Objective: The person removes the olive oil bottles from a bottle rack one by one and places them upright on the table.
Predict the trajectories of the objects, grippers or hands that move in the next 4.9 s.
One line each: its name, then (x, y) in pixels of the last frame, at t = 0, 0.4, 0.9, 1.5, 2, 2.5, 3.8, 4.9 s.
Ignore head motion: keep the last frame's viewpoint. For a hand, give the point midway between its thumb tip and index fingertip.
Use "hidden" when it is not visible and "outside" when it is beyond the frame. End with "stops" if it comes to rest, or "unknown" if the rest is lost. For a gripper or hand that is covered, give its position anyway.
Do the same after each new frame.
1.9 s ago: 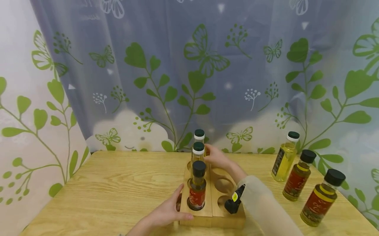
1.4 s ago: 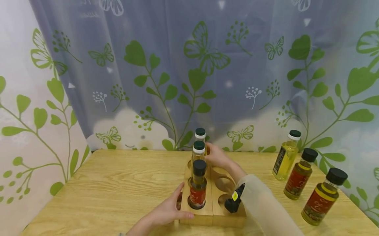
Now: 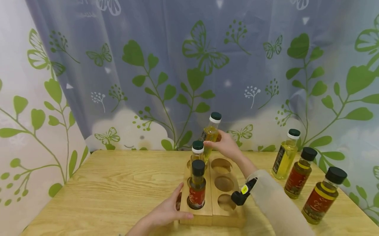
yellow oil bottle with green cap and black label: (209, 138) (221, 134) (241, 137) (251, 146) (250, 153) stops
right hand: (206, 136) (218, 132) (240, 133) (247, 143) (246, 148) (247, 149) (252, 151) (210, 157)

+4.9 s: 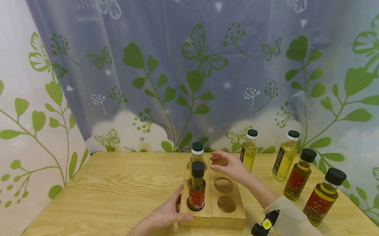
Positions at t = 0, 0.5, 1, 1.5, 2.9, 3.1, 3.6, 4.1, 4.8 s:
yellow oil bottle with green cap and black label: (197, 159) (197, 159) (197, 159) (197, 159) (206, 153) (208, 153) (219, 155) (232, 155) (253, 158)
right hand: (210, 158) (200, 162) (196, 163) (198, 165) (203, 155) (205, 154) (218, 150) (230, 151) (252, 152)

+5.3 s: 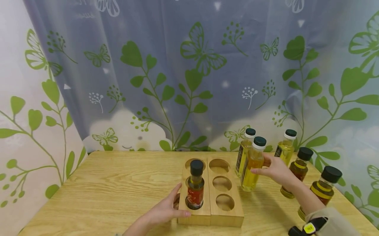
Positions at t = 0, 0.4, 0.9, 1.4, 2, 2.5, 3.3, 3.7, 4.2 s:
right hand: (251, 159) (253, 163) (250, 164) (251, 163) (252, 164) (260, 164) (240, 170) (220, 173) (203, 178)

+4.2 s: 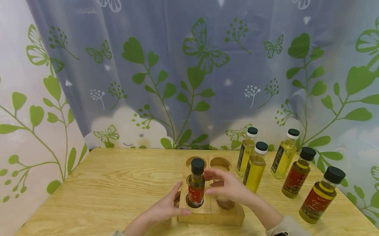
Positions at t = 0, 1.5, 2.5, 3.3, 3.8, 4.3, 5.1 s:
dark oil bottle with black cap and red label: (196, 184) (196, 185) (200, 179) (222, 164) (245, 163) (261, 169) hidden
right hand: (204, 177) (194, 182) (198, 175) (219, 162) (240, 160) (260, 165) unknown

